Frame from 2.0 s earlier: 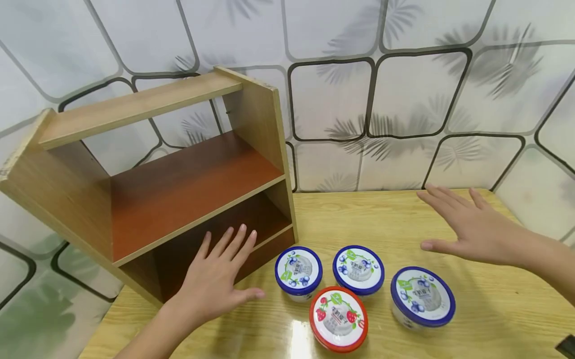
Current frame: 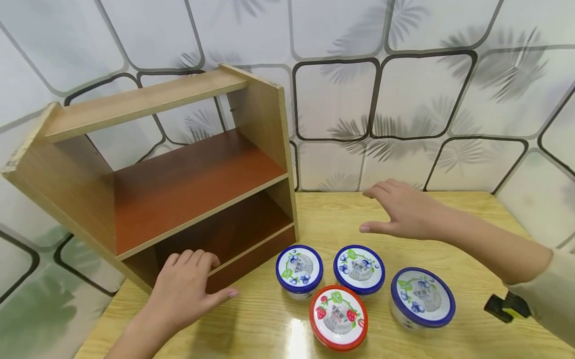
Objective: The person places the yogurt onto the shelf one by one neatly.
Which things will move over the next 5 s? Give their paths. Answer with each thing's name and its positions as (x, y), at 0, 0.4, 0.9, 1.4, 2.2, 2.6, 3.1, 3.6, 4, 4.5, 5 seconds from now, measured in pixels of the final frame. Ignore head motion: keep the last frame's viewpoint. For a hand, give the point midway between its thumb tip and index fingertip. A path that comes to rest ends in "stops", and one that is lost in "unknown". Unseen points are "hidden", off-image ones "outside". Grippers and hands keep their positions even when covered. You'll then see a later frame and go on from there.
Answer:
left hand: (227, 281) (223, 282) (211, 282) (203, 286) (184, 291) (166, 292) (141, 288) (137, 286) (145, 268) (138, 282) (139, 280)
right hand: (362, 210) (352, 207) (338, 208) (331, 205) (318, 204) (312, 205) (303, 202) (296, 197) stops

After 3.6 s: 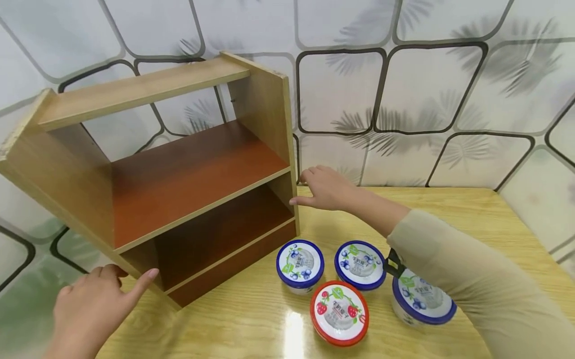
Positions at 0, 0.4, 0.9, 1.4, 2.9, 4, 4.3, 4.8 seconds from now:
small wooden shelf unit: (189, 183) (189, 183) (189, 183) (190, 183) (196, 184) (207, 180) (213, 178) (217, 176)
left hand: (136, 281) (143, 262) (137, 276) (137, 275) (138, 274) (144, 265) (149, 256) (152, 251)
right hand: (298, 192) (296, 187) (295, 190) (295, 191) (300, 194) (307, 197) (309, 198) (313, 198)

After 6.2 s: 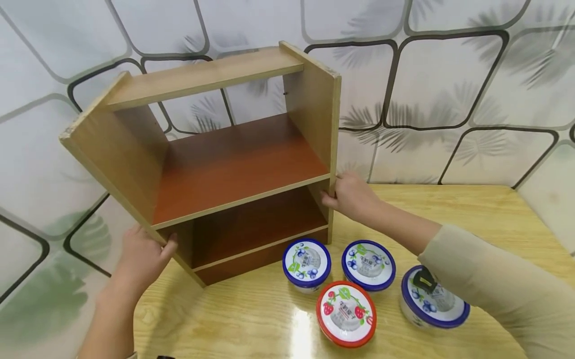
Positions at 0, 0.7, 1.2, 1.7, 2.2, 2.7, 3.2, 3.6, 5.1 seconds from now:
small wooden shelf unit: (238, 174) (253, 174) (266, 173) (284, 171) (306, 168) (321, 167) (339, 166) (355, 166) (367, 166)
left hand: (173, 238) (186, 234) (199, 223) (212, 214) (234, 209) (246, 207) (261, 203) (273, 201) (283, 202)
right hand: (330, 198) (345, 203) (358, 206) (374, 209) (394, 210) (409, 215) (426, 213) (442, 215) (452, 212)

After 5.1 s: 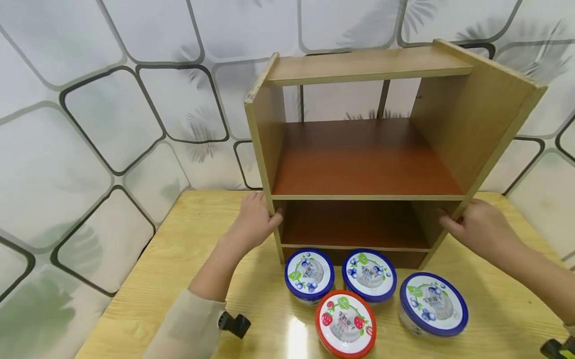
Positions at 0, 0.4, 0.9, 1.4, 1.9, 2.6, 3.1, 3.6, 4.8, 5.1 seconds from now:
left hand: (280, 206) (280, 207) (280, 210) (277, 221) (277, 231) (295, 279) (304, 295) (304, 293) (300, 288) (300, 288)

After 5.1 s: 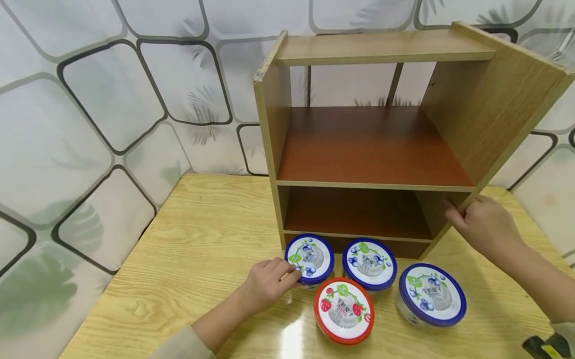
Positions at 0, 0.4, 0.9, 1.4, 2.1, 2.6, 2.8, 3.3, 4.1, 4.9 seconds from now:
blue-lidded blueberry yogurt tub: (309, 261) (306, 261) (306, 258) (318, 255) (348, 249) (363, 242) (368, 238) (390, 217) (414, 176) (416, 152)
left hand: (301, 276) (299, 275) (299, 274) (309, 275) (335, 270) (348, 261) (354, 257) (375, 234) (409, 188) (410, 153)

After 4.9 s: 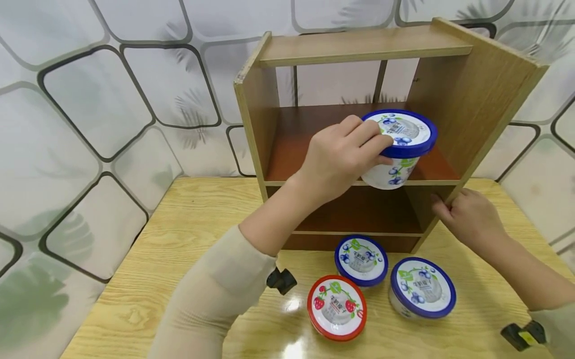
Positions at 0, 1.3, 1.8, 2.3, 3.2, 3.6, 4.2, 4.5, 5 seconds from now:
blue-lidded blueberry yogurt tub: (396, 149) (407, 131) stops
left hand: (392, 149) (381, 118) (385, 114) (386, 129) (377, 161) (368, 186) (347, 217) (339, 235) (329, 257)

